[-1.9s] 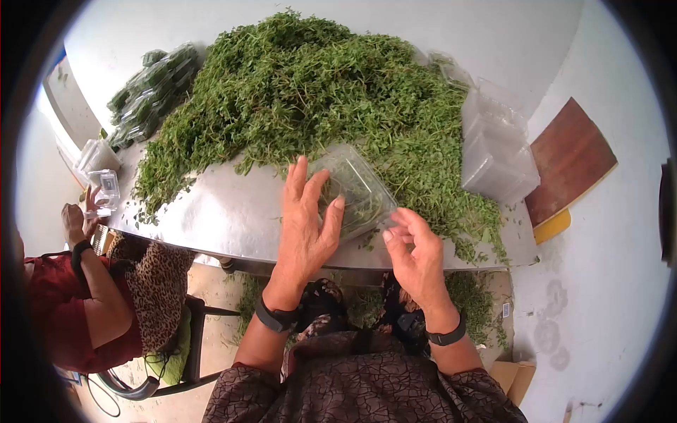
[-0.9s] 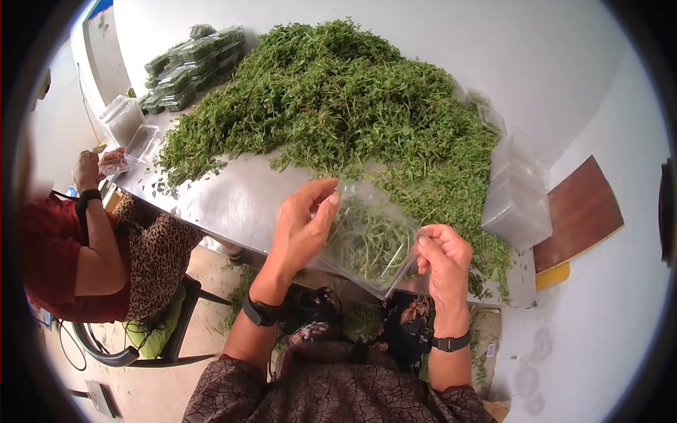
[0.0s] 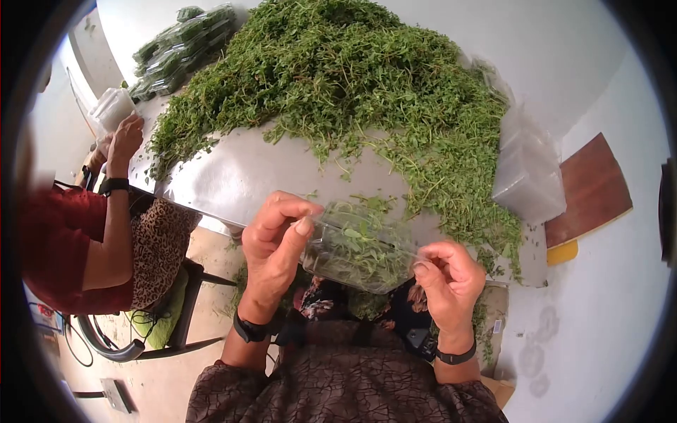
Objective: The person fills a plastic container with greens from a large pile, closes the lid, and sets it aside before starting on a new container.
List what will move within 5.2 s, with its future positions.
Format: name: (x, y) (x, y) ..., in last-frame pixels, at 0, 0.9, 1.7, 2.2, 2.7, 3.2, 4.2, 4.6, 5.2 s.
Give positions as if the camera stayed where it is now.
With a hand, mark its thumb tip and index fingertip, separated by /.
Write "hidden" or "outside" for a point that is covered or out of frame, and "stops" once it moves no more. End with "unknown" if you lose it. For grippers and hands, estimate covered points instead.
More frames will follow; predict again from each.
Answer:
clear clamshell container filled with greens: (360, 250) (369, 250) (365, 265) (369, 270) (376, 265) (380, 261) (378, 260) (377, 257) (379, 253)
left hand: (308, 219)/(316, 210) (384, 226)/(385, 202) (336, 227)/(330, 219) (320, 260)/(317, 250) (331, 262)/(323, 250) (321, 258)/(322, 247) (311, 259)/(321, 253) (309, 252)/(322, 244) (314, 259)/(324, 246)
right hand: (416, 262)/(421, 254) (430, 237)/(426, 242) (422, 259)/(426, 258) (420, 279)/(430, 274) (428, 280)/(442, 277) (435, 277)/(442, 270) (446, 280)/(445, 275) (440, 276)/(442, 271) (439, 271)/(440, 266)

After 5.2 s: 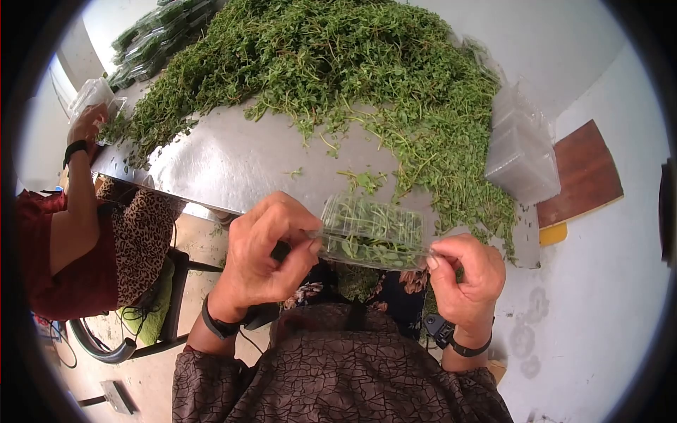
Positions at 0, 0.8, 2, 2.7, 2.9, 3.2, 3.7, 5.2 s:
clear clamshell container filled with greens: (372, 234) (373, 232) (373, 230) (362, 184) (357, 186) (355, 186) (356, 188) (269, 118)
left hand: (301, 242)/(312, 228) (310, 239)/(315, 232) (312, 228)/(310, 216) (319, 207)/(301, 159) (300, 203)/(287, 155) (302, 208)/(292, 157) (306, 229)/(291, 158) (285, 168)/(291, 139)
right hand: (436, 252)/(438, 247) (440, 252)/(437, 245) (433, 240)/(440, 234) (421, 198)/(415, 198) (417, 205)/(408, 209) (416, 209)/(407, 207) (413, 211)/(404, 197) (392, 236)/(386, 220)

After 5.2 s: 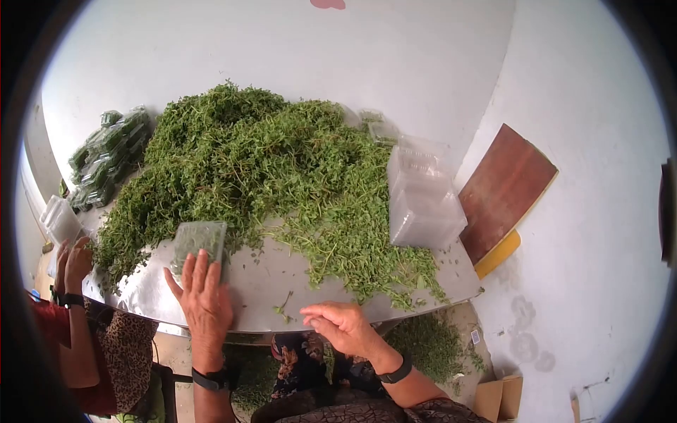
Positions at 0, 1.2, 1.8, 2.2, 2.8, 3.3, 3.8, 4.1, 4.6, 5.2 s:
clear clamshell container filled with greens: (200, 249) (178, 249) (161, 253) stops
left hand: (220, 287)/(217, 265) (199, 268)/(169, 245) (214, 282)/(197, 262) (216, 285)/(203, 271) (213, 285)/(203, 274) (212, 282)/(204, 275) (211, 284)/(206, 276) (209, 284)/(205, 277) stops
right hand: (313, 321)/(303, 311) (313, 325)/(302, 315) (290, 297)/(276, 269) (217, 239)/(197, 211) (267, 200)/(247, 201) (350, 194)/(344, 187) (276, 200)/(265, 184) (302, 192)/(297, 189) (330, 187)/(322, 174) (436, 221)/(431, 209)

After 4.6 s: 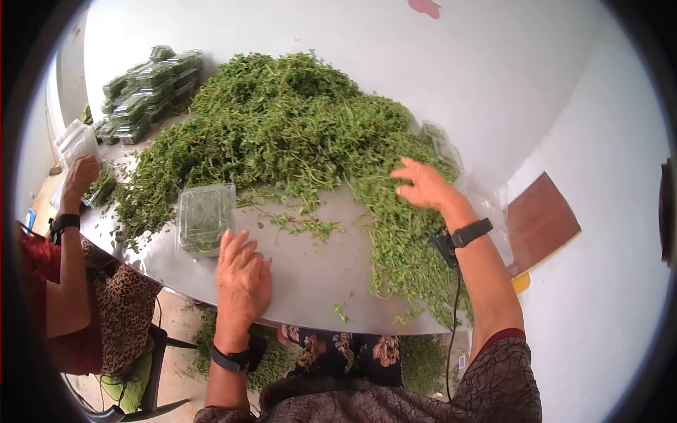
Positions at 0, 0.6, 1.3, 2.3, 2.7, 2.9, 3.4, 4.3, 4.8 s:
open clear clamshell container: hidden (480, 220) (480, 223) (512, 178) (364, 228) (332, 247) (327, 242) stops
right hand: (404, 194)/(396, 179) (491, 254)/(488, 241) (495, 253)/(491, 251) (556, 201)/(555, 197) (416, 283)/(415, 276) (384, 314)/(379, 308) (389, 322)/(390, 313) stops

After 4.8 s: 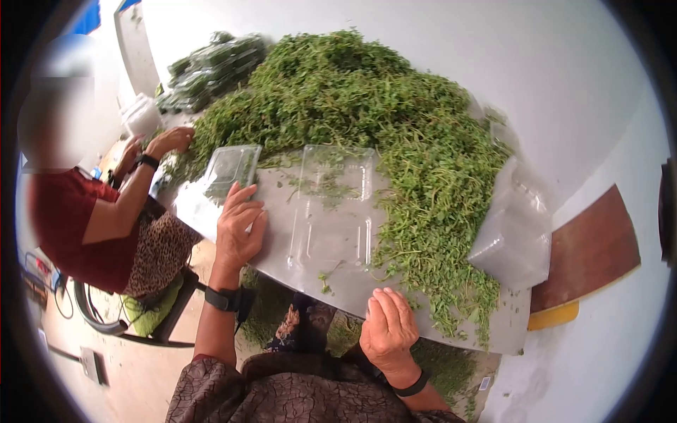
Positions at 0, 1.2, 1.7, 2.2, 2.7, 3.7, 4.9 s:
open clear clamshell container: (334, 209) (334, 209) (336, 206) (340, 206) (320, 207) (324, 191) (310, 206)
left hand: (259, 214)/(261, 211) (266, 219)/(266, 215) (268, 221)/(267, 219) (270, 224)/(270, 214) (299, 256)/(257, 198) (289, 245)/(254, 200) (277, 241)/(247, 226)
right hand: (372, 309)/(375, 299) (361, 291)/(351, 271) (358, 278)/(351, 264) (328, 272)/(318, 262) (290, 257)/(287, 228) (348, 240)/(349, 210) (318, 252)/(321, 251)

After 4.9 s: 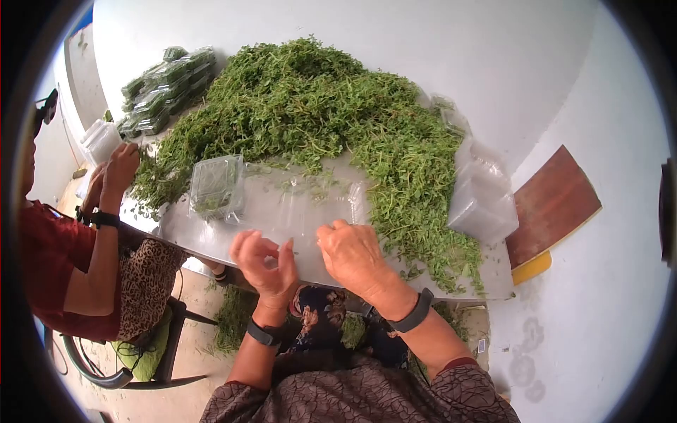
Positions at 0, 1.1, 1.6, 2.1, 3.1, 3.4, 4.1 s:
handful of leafy greens: hidden hidden hidden hidden (402, 171) (406, 149) (301, 215)
left hand: (281, 241)/(255, 230) (302, 249)/(302, 231) (299, 250)/(301, 232) (302, 248)/(302, 232) stops
right hand: (325, 242)/(327, 241) (414, 179)/(416, 160) (422, 160)/(425, 152) (412, 202)/(415, 182) (402, 183)/(407, 178) (406, 149)/(406, 149) (390, 159)/(408, 138)

